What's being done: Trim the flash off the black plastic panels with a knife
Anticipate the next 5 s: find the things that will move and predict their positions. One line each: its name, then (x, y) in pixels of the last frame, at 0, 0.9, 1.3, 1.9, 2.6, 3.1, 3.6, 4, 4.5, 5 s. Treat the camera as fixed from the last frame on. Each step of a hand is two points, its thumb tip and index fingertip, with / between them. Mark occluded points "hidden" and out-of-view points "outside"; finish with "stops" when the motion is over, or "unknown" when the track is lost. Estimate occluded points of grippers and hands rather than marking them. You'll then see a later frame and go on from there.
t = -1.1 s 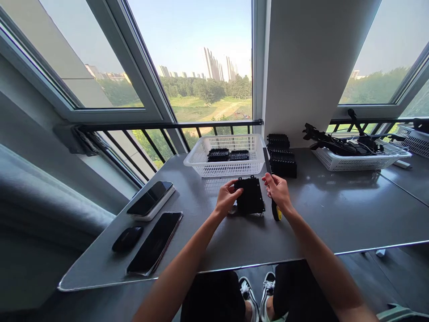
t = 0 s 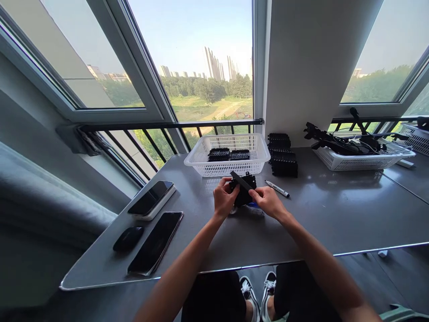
black plastic panel: (244, 191) (240, 183) (242, 188) (251, 183) (243, 176) (246, 177) (239, 174) (244, 177) (238, 178) (234, 178)
flat blade tool with black and yellow handle: (256, 192) (270, 191) (267, 198) (275, 190) (273, 183) (265, 194) (268, 194) (269, 194) (272, 191) (274, 191)
left hand: (240, 185)/(234, 182) (234, 180)/(228, 178) (236, 182)/(231, 178) (235, 179)/(238, 180) (239, 184)/(233, 174) (242, 189)/(238, 177) (236, 186)/(229, 174) (239, 188)/(234, 176) (232, 180)/(228, 175) (230, 179)/(225, 173)
right hand: (250, 190)/(256, 203) (260, 179)/(259, 188) (252, 189)/(253, 187) (262, 179)/(269, 181) (269, 174)/(268, 188) (254, 189)/(258, 200) (255, 188)/(262, 201) (255, 188)/(261, 200) (261, 185)/(263, 195) (261, 186)/(264, 195)

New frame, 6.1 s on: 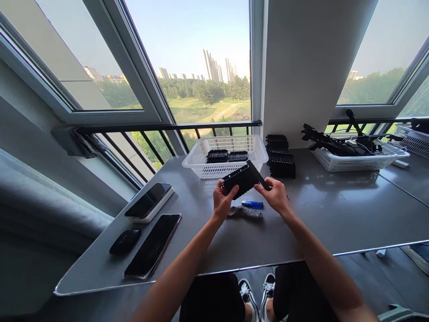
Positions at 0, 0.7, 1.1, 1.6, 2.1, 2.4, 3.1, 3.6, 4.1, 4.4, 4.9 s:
black plastic panel: (240, 180) (245, 183) (238, 191) (237, 190) (235, 191) (236, 192) (236, 191) (243, 187) (243, 184) (241, 186) (244, 189)
flat blade tool with black and yellow handle: (267, 187) (265, 195) (263, 197) (264, 194) (269, 193) (266, 194) (268, 190) (272, 193) (271, 191) (269, 183) (271, 194)
left hand: (239, 186)/(229, 185) (255, 199)/(254, 192) (246, 193)/(229, 180) (240, 192)/(224, 185) (236, 191)/(220, 184) (238, 192)/(221, 184) (237, 191)/(220, 186) (247, 196)/(233, 188) (241, 187)/(234, 179) (241, 191)/(232, 179) (240, 194)/(238, 186)
right hand: (254, 185)/(261, 190) (250, 195)/(247, 187) (250, 199)/(246, 195) (254, 189)/(256, 198) (256, 191)/(257, 196) (254, 192)/(254, 198) (256, 190)/(255, 190) (257, 189)/(257, 178) (255, 190)/(258, 177) (267, 177)/(267, 187) (259, 188)/(266, 198)

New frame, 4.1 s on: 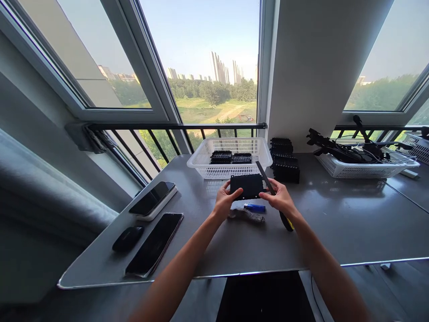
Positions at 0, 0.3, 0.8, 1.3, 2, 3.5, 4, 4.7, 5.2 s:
black plastic panel: (246, 187) (244, 188) (247, 192) (247, 193) (246, 193) (244, 190) (246, 193) (245, 191) (232, 186)
flat blade tool with black and yellow handle: (274, 195) (273, 187) (274, 198) (274, 198) (273, 197) (278, 202) (277, 204) stops
left hand: (244, 189)/(237, 181) (244, 194)/(235, 181) (243, 197)/(241, 188) (243, 197)/(241, 190) (242, 197)/(241, 190) (239, 196)/(238, 191) (242, 197)/(238, 194) (234, 184)/(241, 178) (217, 179)/(236, 178)
right hand: (258, 193)/(261, 181) (270, 181)/(270, 191) (262, 192)/(269, 202) (263, 192)/(269, 202) (264, 193)/(270, 202) (267, 196)/(265, 191) (265, 190)/(264, 186) (254, 194)/(253, 189) (246, 200)/(249, 200)

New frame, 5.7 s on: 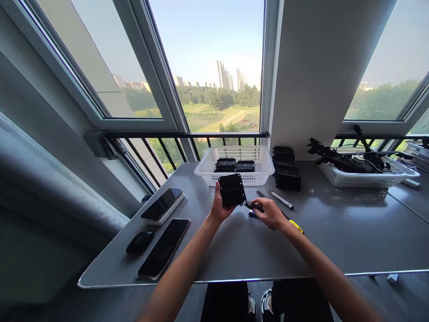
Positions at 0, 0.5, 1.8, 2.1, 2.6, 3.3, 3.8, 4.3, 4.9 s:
black plastic panel: (232, 191) (251, 165) (236, 160) (245, 161) (240, 160) (243, 161) (248, 160) (236, 156) (252, 162)
grey cloth: (255, 207) (264, 153) (258, 147) (253, 149) (257, 145) (256, 146) (251, 157) (241, 164) (253, 148)
left hand: (219, 182)/(236, 180) (239, 154)/(255, 156) (225, 149)/(239, 151) (234, 150)/(249, 151) (229, 149)/(244, 151) (234, 149)/(248, 152) (239, 150)/(252, 154) (225, 148)/(240, 147) (243, 152)/(257, 154)
right hand: (254, 210)/(248, 204) (264, 154)/(260, 146) (262, 156)/(256, 147) (258, 162)/(252, 150) (263, 154)/(259, 144) (261, 154)/(256, 146) (255, 166)/(252, 156) (246, 172)/(241, 171) (257, 159)/(254, 149)

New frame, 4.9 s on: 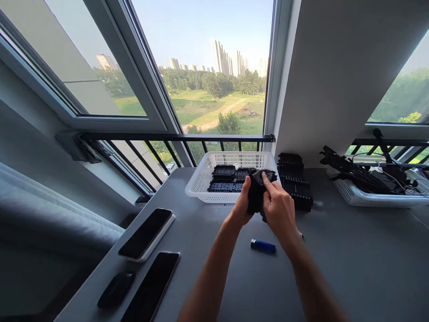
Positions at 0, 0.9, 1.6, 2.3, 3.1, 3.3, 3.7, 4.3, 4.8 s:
black plastic panel: (260, 191) (254, 187) (251, 185) (249, 185) (244, 184) (248, 185) (250, 186) (251, 186) (256, 187)
grey cloth: (264, 182) (253, 192) (247, 198) (255, 195) (247, 203) (260, 212) (250, 205) (263, 199) (256, 205)
left hand: (248, 177)/(266, 179) (240, 174)/(259, 179) (235, 173)/(254, 176) (235, 172)/(254, 174) (229, 172)/(248, 171) (232, 172)/(251, 172) (235, 173)/(254, 171) (236, 173)/(255, 174) (243, 176)/(262, 178)
right hand: (268, 191)/(263, 174) (260, 195)/(252, 185) (252, 202)/(243, 192) (261, 199)/(255, 188) (254, 207)/(246, 203) (263, 199)/(253, 202) (251, 211)/(242, 199) (270, 189)/(260, 176) (259, 198)/(247, 184)

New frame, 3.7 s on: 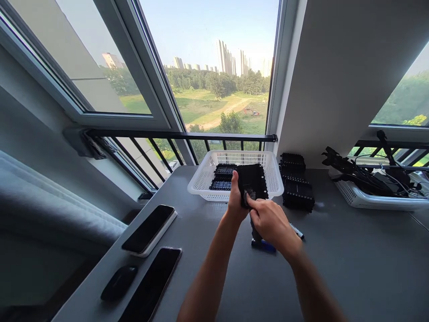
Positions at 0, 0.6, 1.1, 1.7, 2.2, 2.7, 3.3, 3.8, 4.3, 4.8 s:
black plastic panel: (251, 184) (252, 185) (257, 185) (251, 185) (260, 187) (248, 186) (252, 187) (252, 189) (234, 182) (255, 194)
grey cloth: (251, 204) (264, 198) (257, 203) (265, 202) (252, 190) (263, 195) (263, 180) (265, 179) (254, 209) (268, 177)
left hand: (236, 171)/(255, 170) (238, 172)/(257, 173) (245, 174)/(263, 177) (239, 173)/(256, 176) (253, 179)/(262, 180) (238, 173)/(252, 175) (254, 179)/(249, 173) (258, 183)/(252, 175) (238, 173)/(234, 170) (256, 180)/(256, 178)
right hand: (252, 209)/(243, 198) (272, 187)/(261, 175) (260, 196)/(248, 183) (268, 194)/(253, 192) (259, 201)/(249, 182) (270, 196)/(257, 177) (269, 184)/(263, 173) (270, 186)/(262, 173) (262, 207)/(248, 203) (276, 182)/(270, 170)

